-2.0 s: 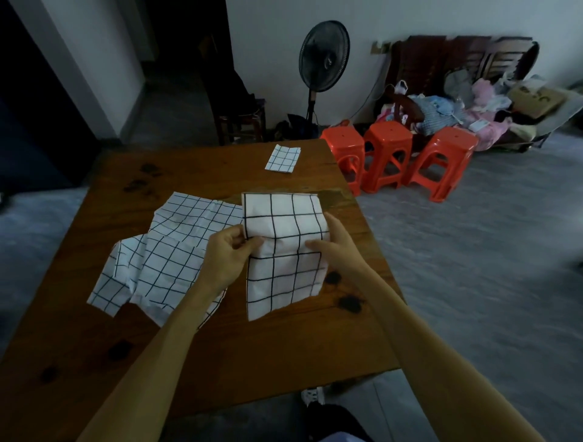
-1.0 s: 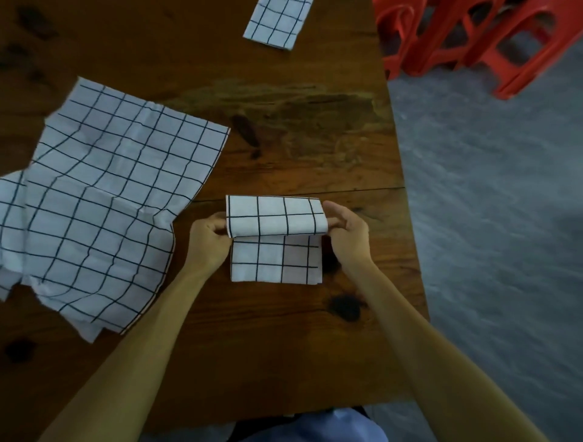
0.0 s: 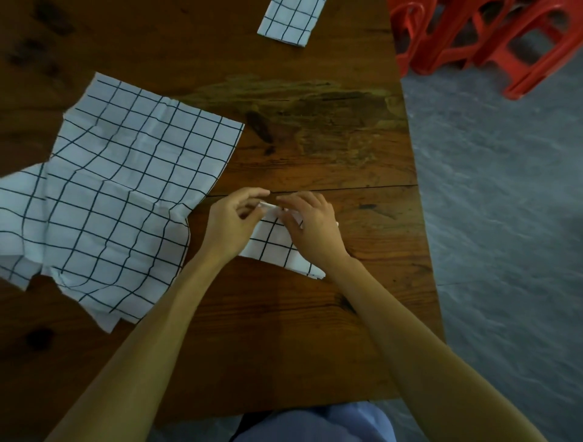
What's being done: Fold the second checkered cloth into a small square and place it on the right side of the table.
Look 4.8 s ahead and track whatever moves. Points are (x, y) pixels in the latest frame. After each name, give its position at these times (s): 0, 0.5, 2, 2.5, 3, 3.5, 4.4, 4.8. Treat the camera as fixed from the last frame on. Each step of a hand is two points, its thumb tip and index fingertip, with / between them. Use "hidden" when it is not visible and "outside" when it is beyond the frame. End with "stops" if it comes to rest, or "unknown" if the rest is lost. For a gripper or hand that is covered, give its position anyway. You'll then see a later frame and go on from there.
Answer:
white checkered cloth: (279, 242) (262, 236) outside (121, 405) (153, 418) (78, 425) outside outside
left hand: (268, 206)/(269, 189) (226, 220)/(229, 211) outside/(190, 440) outside (94, 373)/(105, 376) (30, 370)/(53, 374) outside outside
right hand: (281, 211)/(280, 201) (286, 206)/(281, 206) (206, 379)/(201, 355) (294, 349)/(297, 392) (171, 353)/(203, 359) (260, 343)/(266, 368) outside outside

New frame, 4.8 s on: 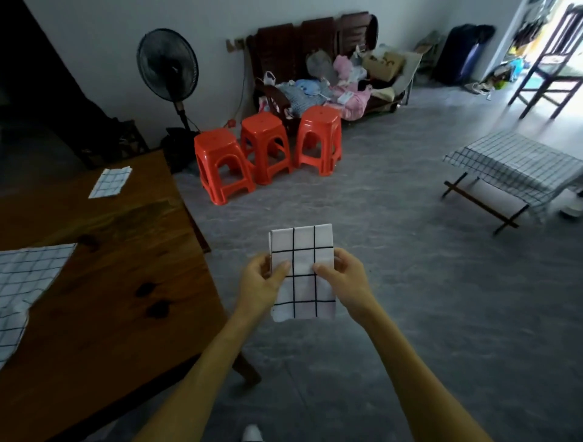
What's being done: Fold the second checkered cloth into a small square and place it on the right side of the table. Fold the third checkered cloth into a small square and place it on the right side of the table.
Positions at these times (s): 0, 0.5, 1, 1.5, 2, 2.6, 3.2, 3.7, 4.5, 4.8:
white checkered cloth: (302, 272) (316, 209) (277, 153) (247, 114) (201, 109) (135, 115) (71, 125) (61, 169) (71, 192) (71, 192)
left hand: (290, 263)/(286, 254) (302, 196)/(297, 189) (264, 142)/(261, 137) (242, 102)/(237, 99) (193, 98)/(188, 96) (123, 105)/(119, 106) (69, 112)/(66, 113) (66, 156)/(65, 158) outside outside
right hand: (315, 265)/(315, 253) (323, 197)/(327, 184) (282, 141)/(282, 129) (254, 102)/(251, 95) (204, 96)/(199, 89) (132, 100)/(125, 96) (63, 110)/(52, 110) (43, 155)/(32, 160) outside outside

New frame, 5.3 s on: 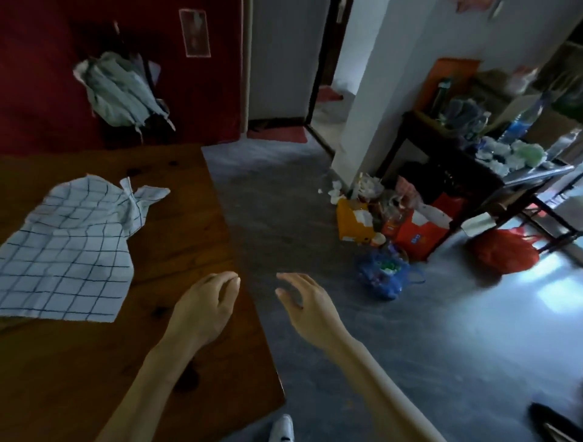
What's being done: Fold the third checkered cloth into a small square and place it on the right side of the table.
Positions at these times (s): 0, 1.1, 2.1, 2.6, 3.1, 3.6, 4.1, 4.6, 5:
white checkered cloth: (96, 205) (96, 205) (91, 191) (62, 168) (87, 144) (79, 142) (47, 142) (48, 98) (99, 142)
left hand: (238, 275)/(238, 268) (218, 154)/(210, 161) (96, 154)/(98, 159) (54, 92)/(61, 104) (69, 61)/(46, 53) (76, 55)/(77, 84) (43, 51)/(43, 59) (83, 20)/(80, 21) (144, 96)/(137, 95)
right hand: (278, 285)/(275, 269) (225, 138)/(214, 137) (116, 145)/(96, 144) (60, 111)/(46, 110) (47, 62)/(40, 61) (9, 27)/(3, 28) outside outside (60, 75)/(56, 77)

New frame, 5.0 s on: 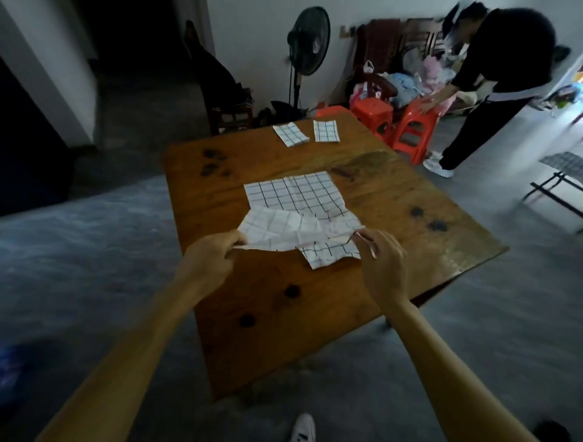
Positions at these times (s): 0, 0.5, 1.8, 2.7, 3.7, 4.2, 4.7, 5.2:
white checkered cloth: (293, 231) (283, 299) (287, 278) stops
left hand: (240, 249)/(249, 244) (238, 306)/(241, 309) (275, 289)/(264, 278) (263, 294)/(251, 278) (264, 296)/(254, 278) (265, 295)/(255, 279) (282, 312)/(274, 294) (277, 319)/(277, 320)
right hand: (355, 238)/(355, 233) (343, 306)/(345, 309) (287, 280)/(285, 267) (283, 297)/(285, 278) (292, 297)/(294, 277) (271, 300)/(270, 280) (301, 307)/(299, 296) (290, 331)/(293, 319)

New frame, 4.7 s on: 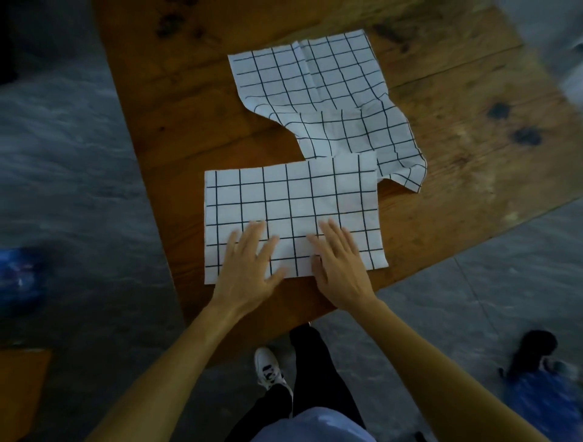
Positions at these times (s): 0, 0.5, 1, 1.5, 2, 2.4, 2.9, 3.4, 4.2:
white checkered cloth: (292, 219) (293, 220) (291, 206) (281, 234) (291, 267) (349, 260) (462, 158) (450, 129) (429, 15)
left hand: (286, 263)/(276, 235) (279, 272)/(279, 269) (271, 255)/(274, 243) (246, 215)/(247, 211) (244, 198)/(230, 186) (314, 97)/(297, 16) (459, 99)/(437, 64) (432, 69)/(430, 75) outside
right hand: (313, 255)/(310, 236) (297, 284)/(301, 266) (304, 238)/(303, 238) (313, 205)/(306, 194) (349, 222)/(363, 252) (373, 173)/(435, 203) (474, 48)/(476, 95) (485, 7)/(468, 15) outside

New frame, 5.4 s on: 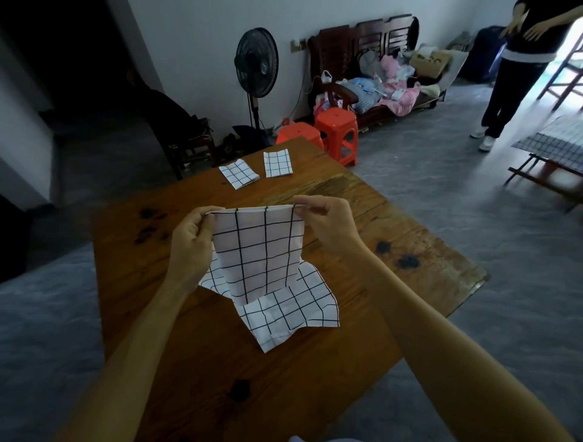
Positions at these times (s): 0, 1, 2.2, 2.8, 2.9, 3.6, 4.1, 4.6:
white checkered cloth: (259, 252) (272, 257) (263, 267) (272, 254) (269, 258) (265, 269) (278, 262) (259, 268)
left hand: (211, 214)/(225, 209) (250, 218)/(255, 216) (229, 248)/(223, 264) (184, 259)/(188, 286) (217, 242)/(219, 246) (222, 273)/(218, 292) (254, 244)/(246, 231) (241, 239)/(243, 235)
right hand: (298, 209)/(294, 198) (277, 210)/(275, 213) (276, 199)/(274, 202) (294, 193)/(293, 196) (283, 203)/(281, 205) (288, 205)/(285, 207) (282, 211)/(279, 213) (285, 236)/(293, 236)

